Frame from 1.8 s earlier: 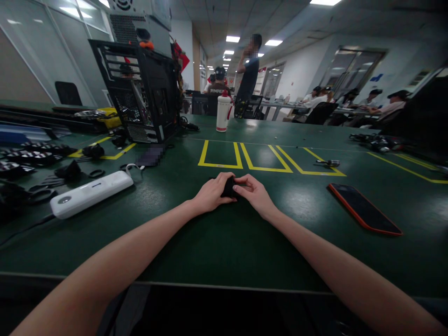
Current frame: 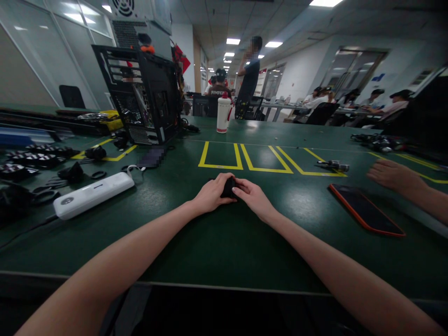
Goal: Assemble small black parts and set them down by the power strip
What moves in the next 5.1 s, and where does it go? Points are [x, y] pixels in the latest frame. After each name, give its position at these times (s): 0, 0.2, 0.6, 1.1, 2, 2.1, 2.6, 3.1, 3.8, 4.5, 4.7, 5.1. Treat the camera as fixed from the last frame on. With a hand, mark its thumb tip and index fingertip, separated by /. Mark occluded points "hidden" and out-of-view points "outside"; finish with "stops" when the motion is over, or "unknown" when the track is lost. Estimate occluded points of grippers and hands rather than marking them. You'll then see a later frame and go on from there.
black plastic housing: [228, 189] [228, 189] [227, 189] [225, 191] [230, 193] [230, 193] [230, 194] [242, 195] stops
black plastic ring: [234, 186] [233, 186] [233, 187] [230, 189] [235, 193] [235, 192] [236, 191] [248, 195] stops
left hand: [236, 201]/[235, 177] [236, 201]/[235, 178] [236, 201]/[235, 177] [233, 204]/[233, 180] [238, 206]/[238, 182] [238, 207]/[238, 182] [238, 207]/[238, 182] [250, 209]/[250, 183] stops
right hand: [234, 190]/[231, 179] [234, 189]/[231, 181] [234, 190]/[231, 179] [231, 191]/[231, 185] [236, 198]/[237, 187] [237, 193]/[237, 187] [236, 195]/[236, 186] [250, 193]/[248, 187] [251, 195]/[250, 189] stops

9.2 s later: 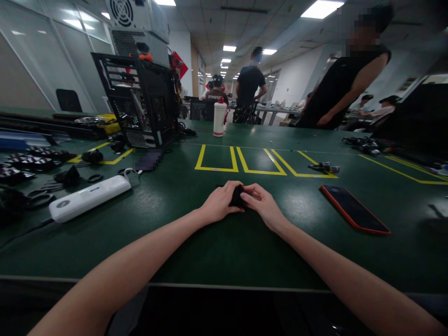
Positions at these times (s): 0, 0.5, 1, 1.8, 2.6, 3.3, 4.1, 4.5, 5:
right hand: [244, 195]/[242, 191] [244, 205]/[244, 192] [242, 198]/[240, 188] [242, 201]/[242, 191] [242, 196]/[242, 191] [243, 196]/[241, 190] [242, 195]/[241, 186] [242, 199]/[242, 190] [242, 200]/[241, 190]

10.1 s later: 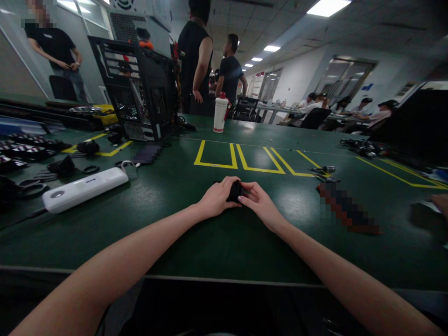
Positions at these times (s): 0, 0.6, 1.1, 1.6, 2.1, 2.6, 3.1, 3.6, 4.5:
black plastic housing: [234, 192] [234, 192] [234, 192] [234, 192] [235, 192] [235, 192] [234, 192] [234, 192] [222, 182]
left hand: [242, 205]/[241, 181] [242, 205]/[241, 181] [241, 205]/[241, 181] [242, 205]/[241, 180] [242, 205]/[241, 181] [242, 205]/[242, 181] [242, 205]/[241, 180] [242, 206]/[241, 180] [231, 193]/[225, 174]

